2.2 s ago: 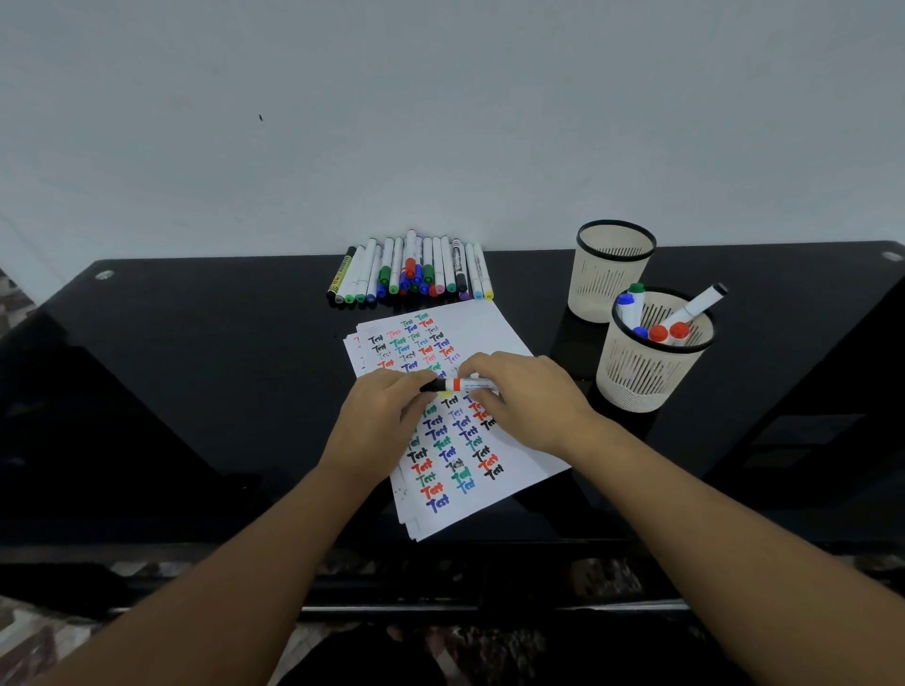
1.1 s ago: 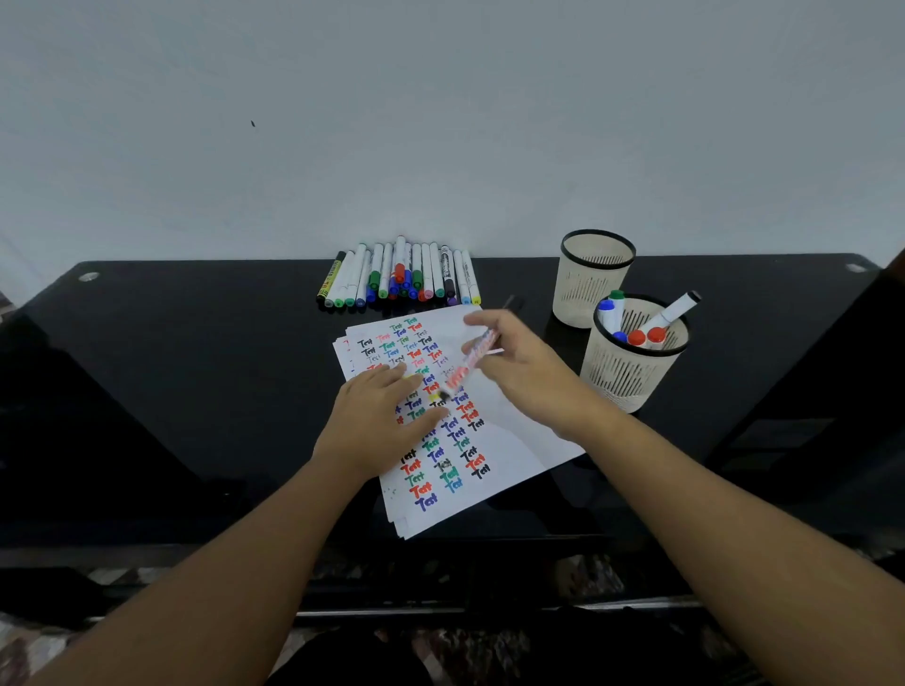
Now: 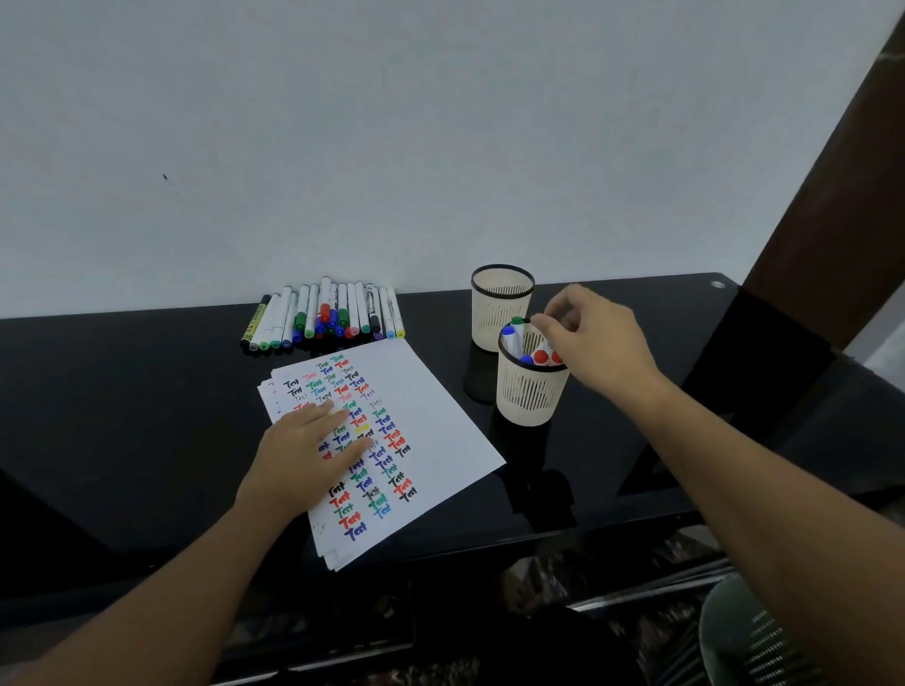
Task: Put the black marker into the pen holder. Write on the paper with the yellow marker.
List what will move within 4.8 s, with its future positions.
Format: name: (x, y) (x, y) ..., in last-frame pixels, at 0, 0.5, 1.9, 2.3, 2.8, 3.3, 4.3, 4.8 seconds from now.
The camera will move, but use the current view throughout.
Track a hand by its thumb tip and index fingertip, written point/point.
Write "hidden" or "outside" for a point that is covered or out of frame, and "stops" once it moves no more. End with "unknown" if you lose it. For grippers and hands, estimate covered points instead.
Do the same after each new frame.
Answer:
white marker with yellow ends: (394, 311) (394, 311) (396, 309) (405, 321) (367, 378) (333, 400) (329, 415) (381, 393)
white cap of yellow marker: (399, 330) (399, 330) (410, 332) (403, 320) (347, 403) (324, 404) (310, 419) (309, 425)
left hand: (367, 440)/(344, 407) (358, 440)/(342, 408) (328, 434)/(310, 391) (329, 435)/(311, 392) (330, 433)/(310, 395) (324, 429)/(307, 392) (306, 426)/(307, 416) (331, 439)/(324, 380)
right hand: (537, 314)/(548, 316) (495, 303)/(502, 310) (404, 334)/(407, 331) (403, 323)/(401, 312) (347, 412)/(328, 372) (345, 396)/(329, 384) (326, 417)/(322, 400) (396, 404)/(377, 374)

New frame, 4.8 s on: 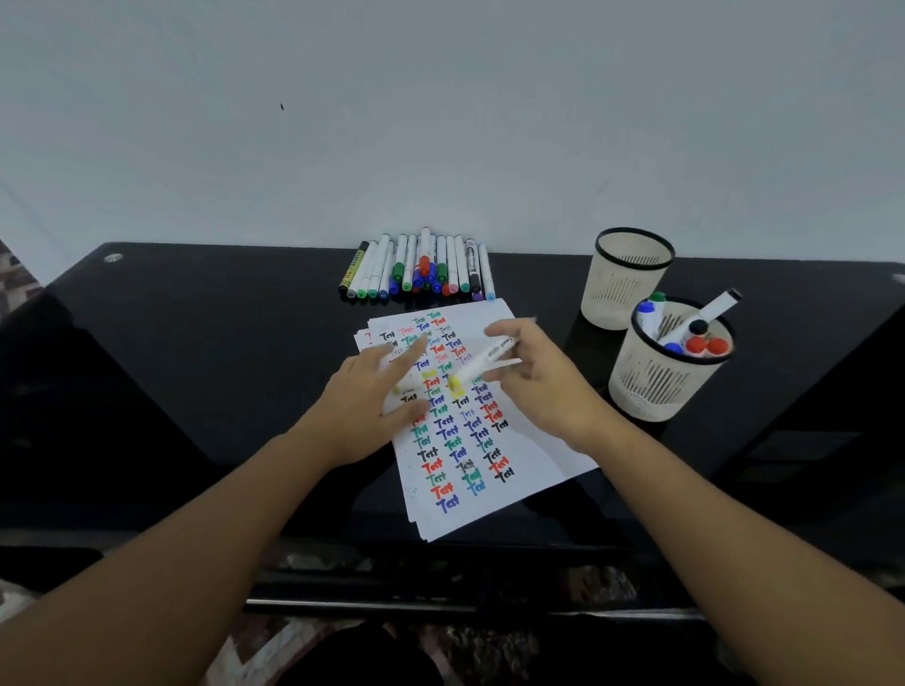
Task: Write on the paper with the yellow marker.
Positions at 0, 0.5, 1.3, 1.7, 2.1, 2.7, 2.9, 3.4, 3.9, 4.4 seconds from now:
white marker with yellow ends: (485, 359) (566, 417) (568, 416) (569, 415) (573, 417) (571, 415) (575, 414) (579, 412) (575, 414) (598, 419)
left hand: (428, 401)/(424, 338) (466, 435)/(460, 383) (468, 436)/(458, 382) (467, 437)/(457, 383) (467, 436)/(457, 383) (466, 436)/(458, 383) (467, 437)/(457, 384) (467, 436)/(457, 384) (468, 437)/(458, 383) (415, 395)/(399, 349)
right hand: (500, 374)/(483, 339) (519, 415)/(517, 407) (522, 422)/(521, 428) (522, 420)/(522, 423) (528, 418)/(529, 429) (528, 419)/(529, 428) (534, 416)/(535, 423) (536, 415)/(535, 422) (533, 415)/(533, 423) (549, 404)/(538, 397)

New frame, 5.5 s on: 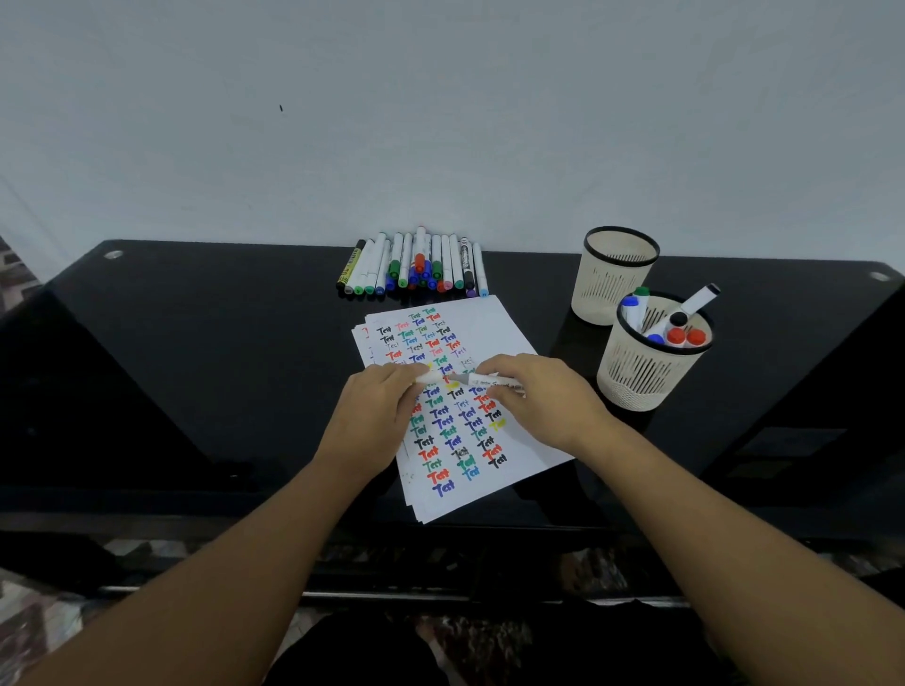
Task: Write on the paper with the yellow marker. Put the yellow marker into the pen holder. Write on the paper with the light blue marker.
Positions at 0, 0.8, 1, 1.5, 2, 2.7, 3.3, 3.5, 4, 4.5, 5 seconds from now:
white marker with yellow ends: (493, 380) (470, 391) (468, 372) (486, 368) (498, 337) (684, 231) (653, 285) (652, 289) (650, 301) (648, 312) (648, 312)
white cap of yellow marker: (428, 376) (438, 384) (446, 361) (471, 352) (448, 346) (647, 288) hidden hidden hidden hidden hidden
left hand: (416, 386)/(422, 366) (424, 390)/(431, 341) (431, 387)/(413, 324) (451, 408)/(428, 366) (451, 408)/(430, 368) (453, 411)/(429, 366) (453, 411)/(427, 367) (454, 411)/(428, 366) (451, 409)/(426, 361) (424, 391)/(403, 341) (422, 388)/(403, 340)
right hand: (490, 385)/(475, 369) (465, 394)/(450, 344) (470, 381)/(447, 334) (484, 378)/(459, 330) (500, 365)/(500, 334) (661, 243)/(673, 252) (635, 296)/(649, 306) (646, 284)/(646, 293) (596, 268)/(595, 269) (492, 310)/(485, 298) (487, 296)/(486, 292)

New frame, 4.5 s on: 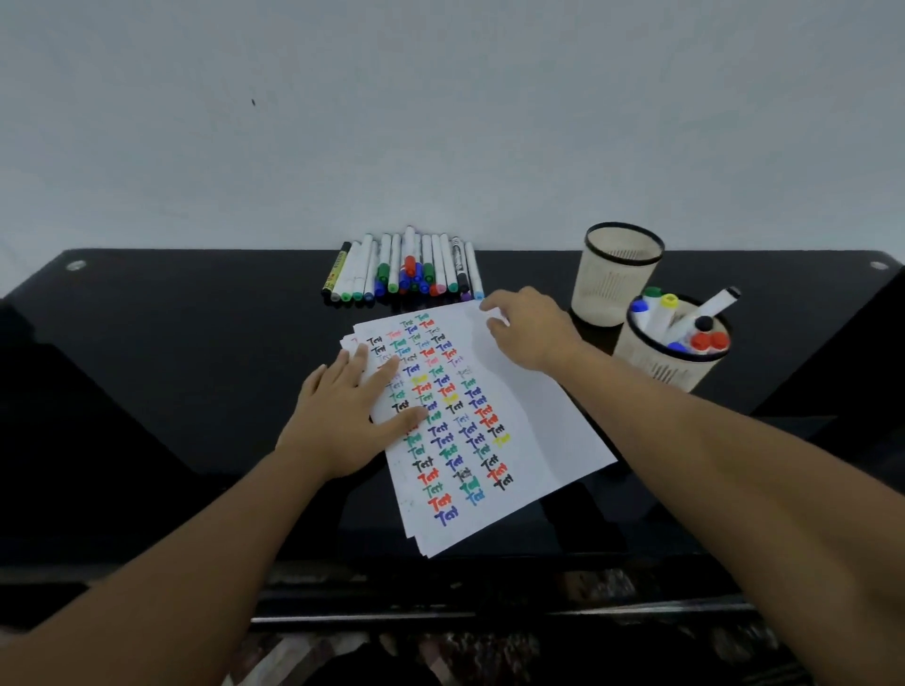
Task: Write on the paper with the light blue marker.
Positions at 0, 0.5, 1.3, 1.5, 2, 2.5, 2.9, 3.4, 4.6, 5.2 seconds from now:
white marker with light blue ends: (474, 270) (475, 267) (487, 276) (443, 320) (428, 387) (435, 381) (504, 371) (571, 410) (570, 427) (574, 425)
white cap of light blue marker: (478, 290) (483, 288) (481, 269) (441, 317) (418, 386) (410, 388) stops
left hand: (421, 408)/(396, 352) (419, 405)/(396, 351) (419, 404)/(396, 352) (419, 404)/(393, 353) (413, 403)/(400, 355) (399, 397)/(397, 381) (418, 408)/(408, 346) (464, 456)/(456, 396) stops
right hand: (489, 316)/(481, 303) (483, 299)/(481, 295) (487, 279)/(490, 267) (448, 325)/(439, 304) (432, 386)/(427, 379) (443, 383)/(428, 350) (512, 377)/(485, 344) (526, 414)/(517, 414) (522, 434)/(522, 446) (526, 432)/(527, 440)

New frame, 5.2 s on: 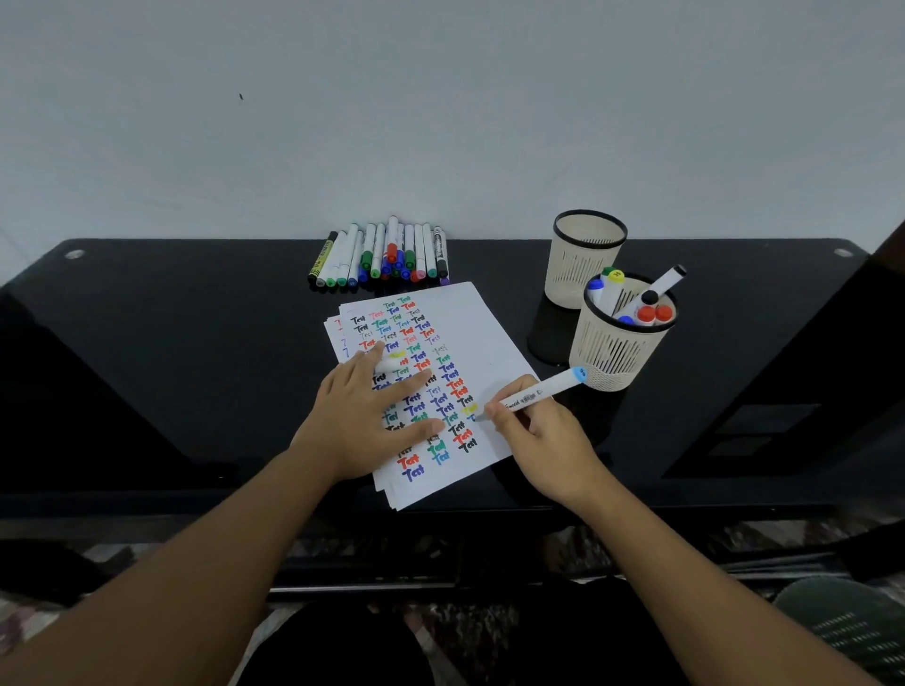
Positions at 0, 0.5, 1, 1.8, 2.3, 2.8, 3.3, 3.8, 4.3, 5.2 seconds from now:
white marker with light blue ends: (534, 393) (550, 399) (541, 394) (542, 393) (545, 391) (543, 393) (553, 394) (471, 373) (457, 365) (442, 373)
left hand: (434, 422)/(428, 370) (435, 422)/(427, 369) (435, 422)/(427, 369) (434, 422)/(426, 369) (435, 422)/(427, 369) (435, 421)/(427, 369) (402, 379)/(381, 329) (376, 373)/(377, 357) (376, 369)/(379, 352) (387, 377)/(390, 359)
right hand: (490, 399)/(491, 407) (498, 406)/(503, 408) (496, 402)/(496, 406) (497, 400)/(497, 401) (500, 398)/(502, 401) (500, 399)/(498, 401) (506, 388)/(494, 379) (458, 345)/(451, 324) (452, 365)/(439, 353) (444, 377)/(427, 352)

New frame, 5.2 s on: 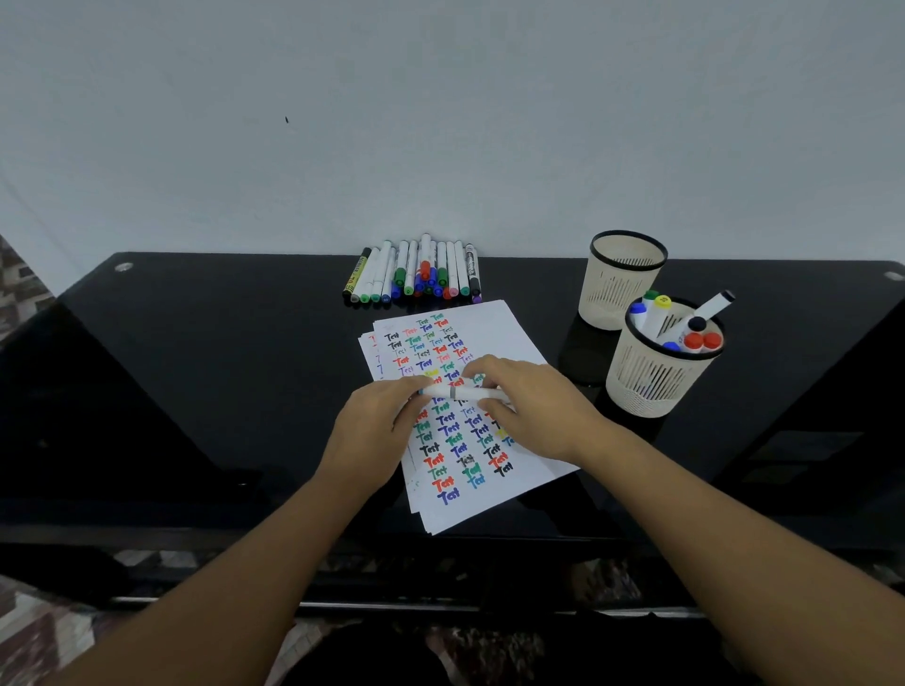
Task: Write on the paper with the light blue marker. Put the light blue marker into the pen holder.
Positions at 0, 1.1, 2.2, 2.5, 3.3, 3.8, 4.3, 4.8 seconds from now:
white marker with light blue ends: (478, 395) (484, 368) (506, 360) (531, 358) (741, 213) (703, 284) (685, 307) (677, 322)
white cap of light blue marker: (436, 390) (461, 355) (491, 344) (537, 421) hidden hidden hidden hidden
left hand: (422, 396)/(425, 379) (440, 403)/(428, 357) (453, 416)/(431, 382) (453, 416)/(432, 380) (461, 428)/(435, 375) stops
right hand: (480, 399)/(463, 373) (477, 373)/(456, 327) (490, 361)/(477, 327) (522, 333)/(491, 302) (693, 234)/(694, 254) (683, 268)/(698, 286) (676, 299)/(677, 307) (673, 256)/(679, 242)

